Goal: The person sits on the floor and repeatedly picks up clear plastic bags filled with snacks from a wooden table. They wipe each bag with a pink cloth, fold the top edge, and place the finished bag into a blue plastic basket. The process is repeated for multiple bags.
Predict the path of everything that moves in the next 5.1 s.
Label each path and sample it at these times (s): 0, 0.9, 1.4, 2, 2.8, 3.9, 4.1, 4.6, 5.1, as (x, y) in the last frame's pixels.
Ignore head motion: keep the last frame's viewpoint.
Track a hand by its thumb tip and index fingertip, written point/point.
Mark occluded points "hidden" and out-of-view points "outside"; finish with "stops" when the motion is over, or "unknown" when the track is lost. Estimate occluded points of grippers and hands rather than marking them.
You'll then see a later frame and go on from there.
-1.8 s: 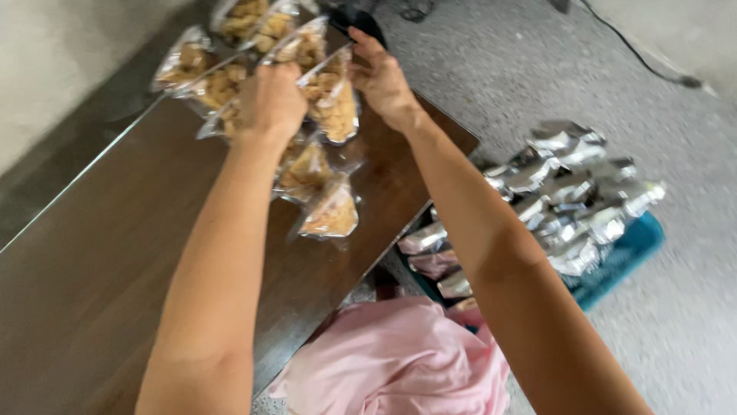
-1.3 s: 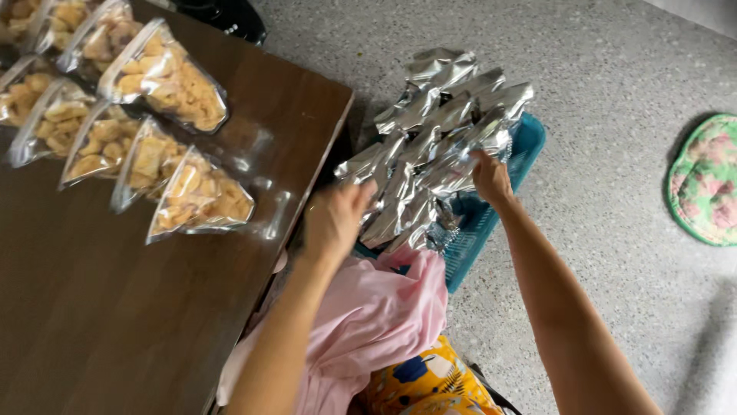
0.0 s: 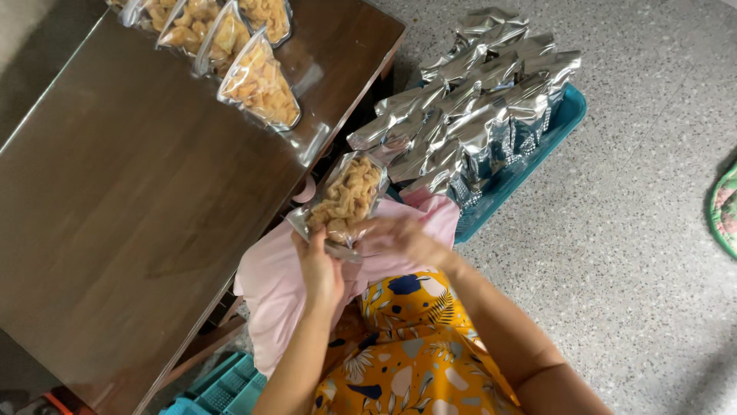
pink cloth: (294, 277) (423, 242) (407, 249) (349, 220) (355, 244) (398, 251) (399, 253) (387, 252) (377, 273)
clear and silver snack bag: (343, 201) (345, 244) (335, 244) (315, 263) (327, 246) (346, 266) (346, 255) (344, 258) (349, 248)
left hand: (322, 226)/(311, 218) (306, 261)/(303, 255) (294, 270)/(303, 261) (307, 269)/(313, 262) (324, 313)/(318, 319) (380, 205)/(382, 193) (354, 195)/(354, 189) stops
right hand: (389, 219)/(366, 229) (553, 207)/(518, 205) (545, 231)/(508, 217) (328, 237)/(324, 214) (341, 297)/(341, 268) (403, 240)/(404, 235) (404, 235)/(413, 239) (367, 201)/(379, 201) (448, 237)/(428, 236)

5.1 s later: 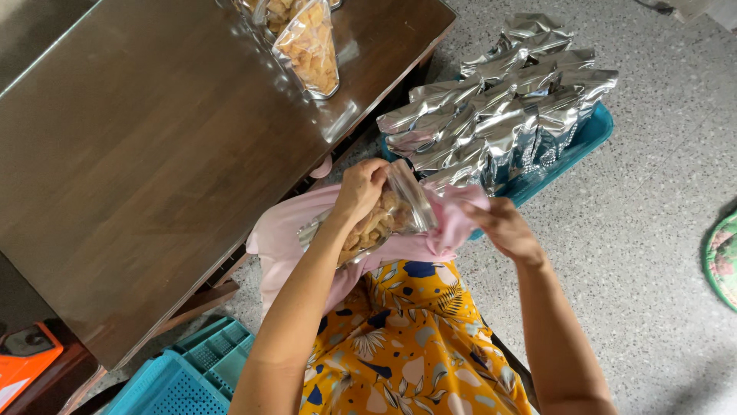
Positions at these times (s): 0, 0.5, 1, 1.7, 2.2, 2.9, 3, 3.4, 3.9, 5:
pink cloth: (415, 242) (410, 245) (425, 229) (398, 243) (405, 244) (407, 244) (406, 242) (359, 261) stops
clear and silver snack bag: (378, 221) (374, 224) (377, 219) (376, 228) (376, 224) (376, 222) (375, 222) (371, 223) (412, 73) outside
left hand: (386, 170)/(388, 165) (383, 170)/(382, 169) (413, 171)/(382, 164) (397, 186)/(391, 162) (391, 169)/(390, 168) (391, 168)/(389, 169) (391, 169)/(388, 167) (396, 171)/(391, 169) (383, 52)/(381, 47) (439, 114)/(421, 135)
right hand: (485, 218)/(463, 216) (419, 208)/(421, 209) (510, 189)/(497, 188) (409, 185)/(416, 175) (397, 175)/(395, 165) (430, 215)/(431, 215) (440, 213)/(441, 215) (451, 200)/(453, 195) (455, 33)/(449, 21) (467, 138)/(462, 141)

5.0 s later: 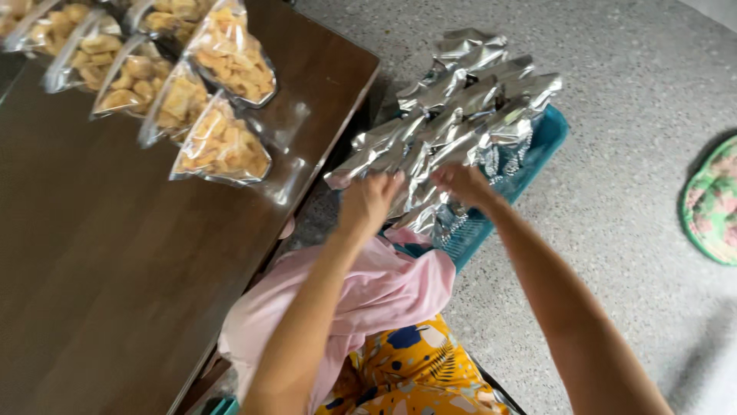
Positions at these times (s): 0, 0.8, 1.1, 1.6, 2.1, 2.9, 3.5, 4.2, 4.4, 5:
pink cloth: (357, 294) (357, 294) (357, 294) (415, 269) (399, 269) (411, 269) (378, 228) (397, 271) (360, 256) (421, 262)
clear and silver snack bag: (421, 207) (425, 225) (357, 239) (339, 310) (343, 304) (352, 322) (341, 350) (352, 296) (347, 311) (359, 317)
left hand: (400, 177)/(385, 199) (400, 222)/(390, 222) (316, 271)/(321, 255) (283, 343)/(294, 326) (313, 336)/(325, 324) (325, 372)/(310, 383) (328, 395)/(324, 402) (317, 334)/(330, 324) (321, 338)/(329, 327) (331, 386)/(315, 394)
right hand: (437, 177)/(432, 180) (419, 262)/(417, 260) (458, 218)/(456, 212) (472, 229)/(455, 242) (413, 355)/(401, 336) (542, 261)/(510, 252) (340, 279)/(345, 269) (398, 361)/(389, 343) (314, 349)/(327, 326) (566, 271)/(528, 253)

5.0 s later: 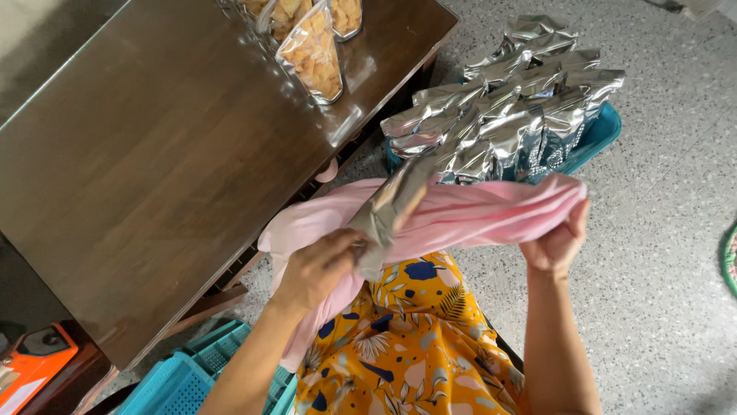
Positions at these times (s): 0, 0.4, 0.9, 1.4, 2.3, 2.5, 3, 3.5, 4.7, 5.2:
pink cloth: (443, 216) (385, 221) (397, 222) (408, 250) (409, 248) (407, 246) (436, 230) (412, 243) (408, 250) (407, 248)
clear and silver snack bag: (391, 210) (366, 264) (347, 231) (379, 217) (381, 227) (379, 222) (381, 224) (377, 227) (380, 230) (373, 227)
left hand: (356, 259)/(341, 264) (353, 294)/(348, 296) (329, 214)/(344, 210) (405, 174)/(407, 159) (386, 175)/(394, 165) (380, 170)/(384, 164) (417, 172)/(381, 164) (406, 184)/(388, 164) (399, 173)/(396, 172) (388, 173)/(391, 168)
right hand: (582, 199)/(551, 183) (363, 260)/(369, 255) (499, 165)/(470, 160) (438, 213)/(441, 212) (402, 174)/(414, 174) (407, 192)/(415, 190) (522, 203)/(511, 198) (419, 212)/(425, 191) (408, 195)/(412, 185) (401, 184)/(403, 173)

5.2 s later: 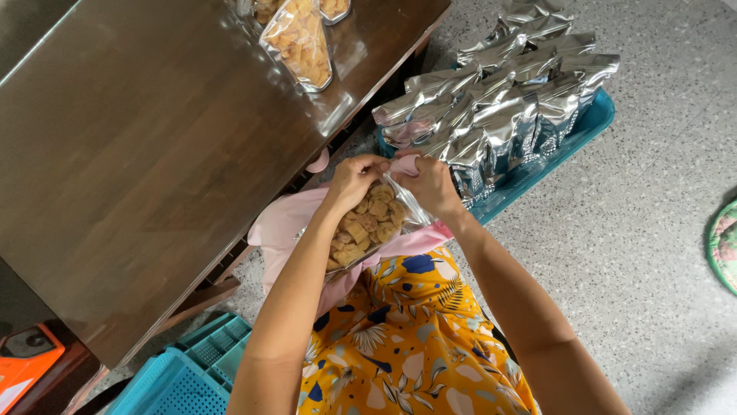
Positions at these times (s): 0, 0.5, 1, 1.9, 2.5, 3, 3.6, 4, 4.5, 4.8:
pink cloth: (403, 243) (406, 237) (408, 246) (363, 222) (363, 222) (363, 222) (363, 222) (363, 222) (363, 222) (350, 260)
clear and silver snack bag: (368, 221) (371, 218) (364, 238) (378, 18) outside stops
clear and silver snack bag: hidden hidden hidden hidden (490, 104) (489, 145) (505, 157) (528, 123) (384, 149) (317, 195)
left hand: (384, 167)/(386, 161) (384, 163)/(384, 158) (397, 198)/(404, 194) outside (391, 3)/outside (430, 178)/(424, 182) (446, 151)/(448, 143) (498, 148)/(498, 104) (309, 156)/(309, 160) (240, 213)/(257, 208)
right hand: (396, 178)/(399, 166) (427, 212)/(435, 213) (441, 223)/(450, 224) outside (452, 42)/(446, 32) (452, 153)/(462, 136) (524, 147)/(524, 150) (511, 130)/(509, 119) (431, 122)/(418, 115) (393, 209)/(394, 209)

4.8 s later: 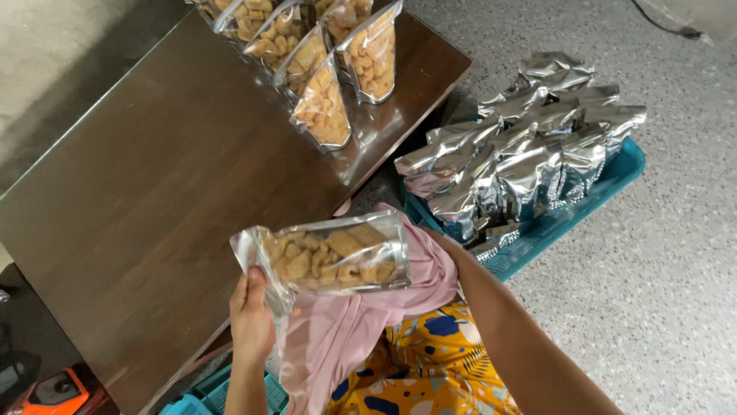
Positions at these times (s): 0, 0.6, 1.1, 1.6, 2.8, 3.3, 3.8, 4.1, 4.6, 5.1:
pink cloth: (363, 305) (451, 240) (460, 261) (474, 274) (404, 259) (405, 286) (401, 263) (392, 252) (418, 266) (433, 263)
clear and silver snack bag: (328, 257) (364, 251) (381, 264) (375, 258) (359, 271) (373, 255) (378, 328) (378, 308) (362, 306) (387, 298)
left hand: (254, 272)/(270, 264) (289, 254)/(305, 246) (310, 263)/(325, 256) (325, 268)/(331, 262) (350, 287)/(354, 283) (337, 277)/(339, 270) (364, 316)/(362, 321) (358, 309)/(356, 314) (353, 274)/(356, 271) (385, 275)/(390, 272)
right hand: (406, 251)/(407, 250) (527, 189)/(524, 190) (561, 226)/(560, 230) (594, 257)/(557, 234) (388, 294)/(392, 285) (480, 209)/(469, 200) (396, 307)/(396, 291) (390, 265)/(395, 240) (517, 222)/(496, 205) (517, 245)/(487, 210)

